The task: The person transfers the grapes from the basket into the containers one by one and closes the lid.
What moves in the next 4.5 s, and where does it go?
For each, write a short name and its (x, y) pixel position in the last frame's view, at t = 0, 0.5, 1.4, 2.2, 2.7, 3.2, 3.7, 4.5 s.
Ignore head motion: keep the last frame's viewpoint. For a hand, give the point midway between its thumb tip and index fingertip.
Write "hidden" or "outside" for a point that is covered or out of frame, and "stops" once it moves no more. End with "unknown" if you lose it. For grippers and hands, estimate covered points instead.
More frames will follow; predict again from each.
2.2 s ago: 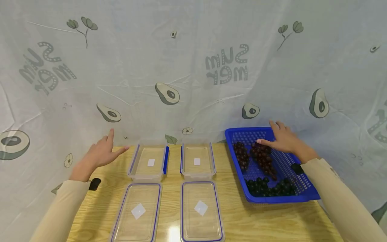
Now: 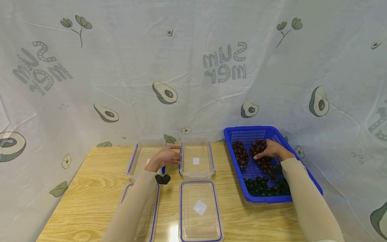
large red grape bunch: (262, 157) (262, 157) (261, 157) (261, 157) (260, 155) (258, 153) (263, 147) (260, 135)
right hand: (264, 148) (265, 148) (264, 152) (265, 151) (259, 149) (261, 147) (266, 141) (264, 129)

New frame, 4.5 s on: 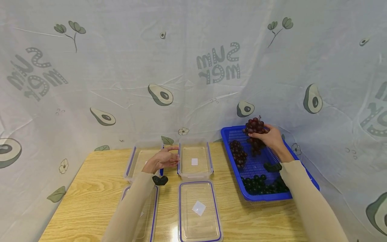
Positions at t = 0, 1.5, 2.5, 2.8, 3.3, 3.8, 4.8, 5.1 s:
large red grape bunch: (256, 134) (217, 127) (192, 147) (192, 152) (191, 155) stops
right hand: (260, 128) (218, 120) (194, 138) (192, 145) (194, 146) (195, 147) (192, 151) (191, 152)

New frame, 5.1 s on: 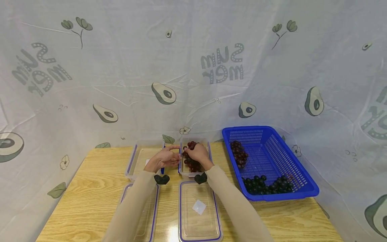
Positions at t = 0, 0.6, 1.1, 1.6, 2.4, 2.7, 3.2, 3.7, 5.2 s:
dark green grape bunch: (255, 186) (255, 186) (255, 186) (255, 186) (254, 185) (253, 185) (252, 185) (252, 184) (240, 147)
right hand: (193, 151) (205, 130) (231, 139) (247, 170) (255, 187) (255, 186) (255, 186) (254, 183) (244, 142)

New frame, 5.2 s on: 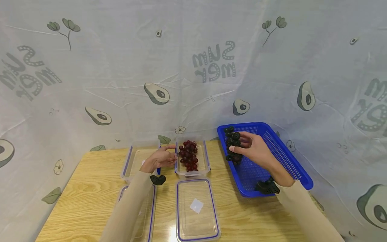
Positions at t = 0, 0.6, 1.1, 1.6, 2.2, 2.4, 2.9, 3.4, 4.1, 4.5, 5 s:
dark green grape bunch: (233, 145) (210, 137) (203, 141) (201, 147) (199, 150) stops
left hand: (180, 151) (180, 152) (180, 151) (180, 151) (180, 152) (180, 152) (179, 152) (162, 141) (133, 148) (133, 153) (130, 153)
right hand: (238, 140) (215, 132) (205, 137) (203, 147) (203, 149) (203, 149) (205, 143) (215, 126) (235, 131) (237, 145) (236, 147)

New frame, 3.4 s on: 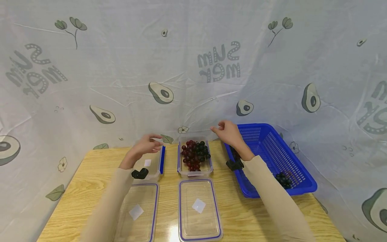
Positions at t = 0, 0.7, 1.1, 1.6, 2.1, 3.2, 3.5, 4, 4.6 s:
small red grape bunch: (238, 152) (238, 152) (237, 153) (238, 152) (238, 152) (241, 153) (241, 152) (239, 139) (218, 128)
left hand: (165, 141) (137, 147) (136, 152) (133, 152) (134, 154) stops
right hand: (218, 127) (238, 132) (240, 145) (239, 148) (240, 148) (242, 149) (243, 147) (242, 134) (220, 119)

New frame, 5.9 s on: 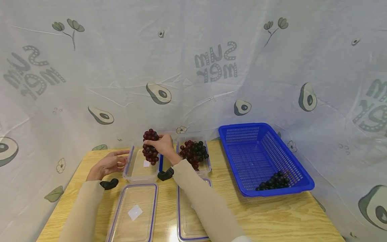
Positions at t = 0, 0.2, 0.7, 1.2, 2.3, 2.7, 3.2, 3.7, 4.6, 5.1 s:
small red grape bunch: (151, 147) (145, 151) (137, 159) stops
right hand: (152, 141) (148, 144) (142, 152) (142, 158) (154, 139) (175, 127) (227, 142) (260, 162) (276, 180) (274, 182)

